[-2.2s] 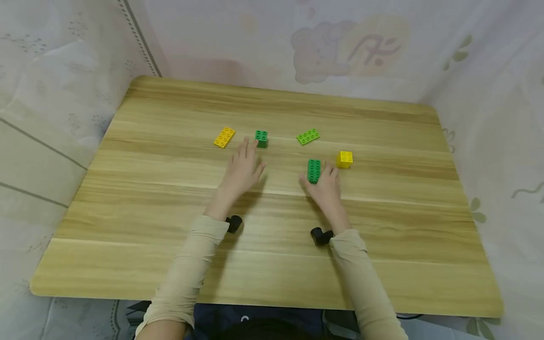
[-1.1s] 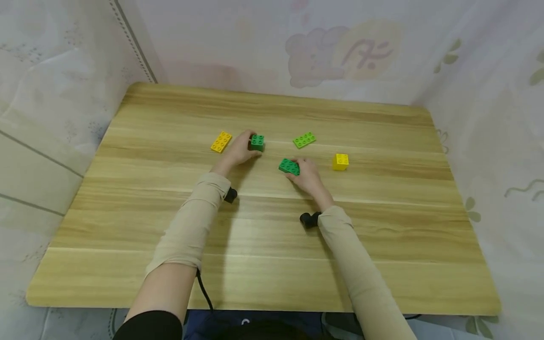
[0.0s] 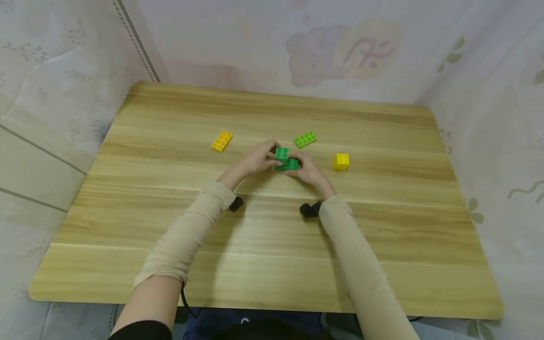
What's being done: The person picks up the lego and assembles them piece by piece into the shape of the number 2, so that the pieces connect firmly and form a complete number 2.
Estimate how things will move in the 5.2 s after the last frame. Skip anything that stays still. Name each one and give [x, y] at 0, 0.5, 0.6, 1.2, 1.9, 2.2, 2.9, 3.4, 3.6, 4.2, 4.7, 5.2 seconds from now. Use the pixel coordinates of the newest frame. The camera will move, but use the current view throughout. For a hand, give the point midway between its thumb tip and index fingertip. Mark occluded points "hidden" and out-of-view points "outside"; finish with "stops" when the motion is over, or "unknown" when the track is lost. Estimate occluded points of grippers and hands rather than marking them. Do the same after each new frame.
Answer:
flat lime green lego plate: [305, 140] [305, 140] [305, 140] [305, 140] [305, 140] [305, 140] [305, 140] [305, 141] [305, 141] [303, 140] [304, 139] [311, 128]
left hand: [275, 156] [274, 160] [274, 160] [274, 162] [272, 166] stops
right hand: [280, 164] [279, 165] [279, 165] [279, 166] [280, 167] [280, 167] [299, 141] [303, 140] [299, 139] [298, 141] [298, 141] [304, 129]

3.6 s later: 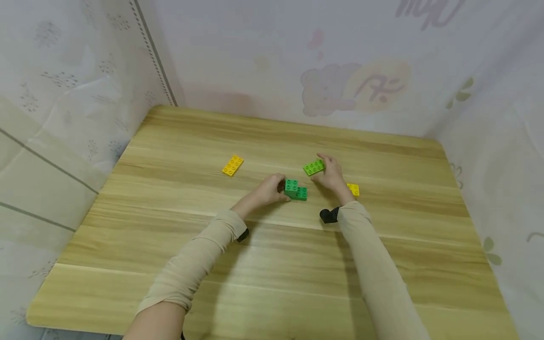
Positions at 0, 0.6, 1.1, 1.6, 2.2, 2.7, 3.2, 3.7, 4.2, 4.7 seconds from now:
flat lime green lego plate: [314, 167] [313, 166] [314, 165] [321, 155] [329, 142] [325, 142] [319, 144] [310, 151] [303, 161] [300, 175]
right hand: [308, 165] [307, 166] [308, 167] [314, 156] [323, 142] [318, 142] [313, 144] [304, 151] [297, 161] [293, 174]

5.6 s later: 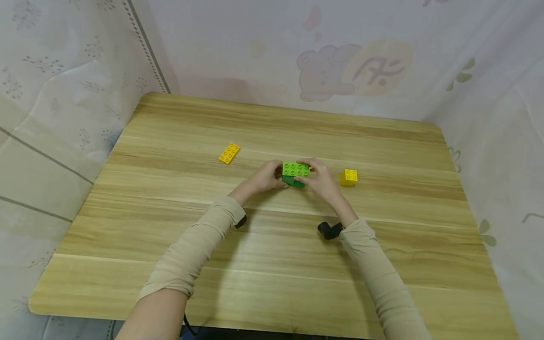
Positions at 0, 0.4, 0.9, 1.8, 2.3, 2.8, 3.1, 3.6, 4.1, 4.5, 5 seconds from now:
right hand: [289, 170] [290, 171] [290, 171] [288, 171] [290, 172] [289, 174] [290, 175] [290, 175] [291, 174] [296, 172] [311, 171]

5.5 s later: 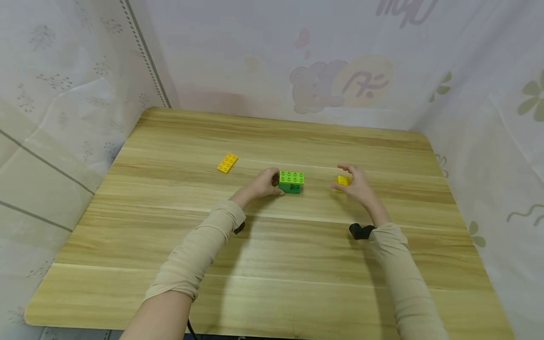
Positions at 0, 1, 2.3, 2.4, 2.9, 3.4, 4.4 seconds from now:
square yellow lego brick: [343, 181] [342, 182] [329, 156] [327, 156] [321, 154] [314, 156] [307, 164]
right hand: [329, 176] [332, 183] [318, 157] [317, 156] [310, 155] [303, 157] [295, 166]

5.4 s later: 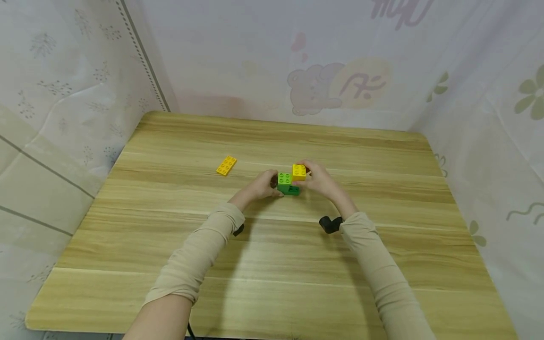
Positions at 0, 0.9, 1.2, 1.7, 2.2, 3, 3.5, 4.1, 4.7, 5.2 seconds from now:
left hand: [275, 188] [278, 184] [280, 180] stops

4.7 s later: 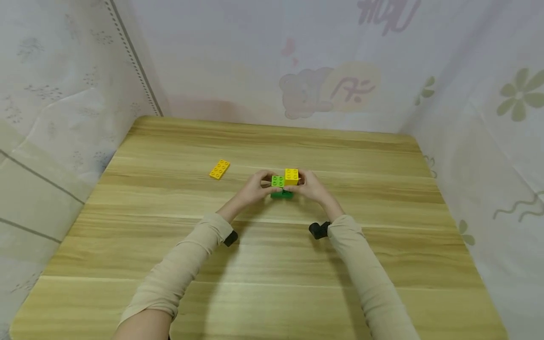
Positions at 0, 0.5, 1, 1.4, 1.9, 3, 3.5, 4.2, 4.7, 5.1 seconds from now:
flat yellow lego plate: [219, 169] [219, 169] [219, 169] [219, 169] [219, 169] [219, 169] [220, 167] [223, 161] [242, 146] [262, 143]
left hand: [272, 183] [272, 183] [272, 183] [272, 183] [273, 183] [220, 152] [214, 166] [216, 161] [237, 146] [258, 143]

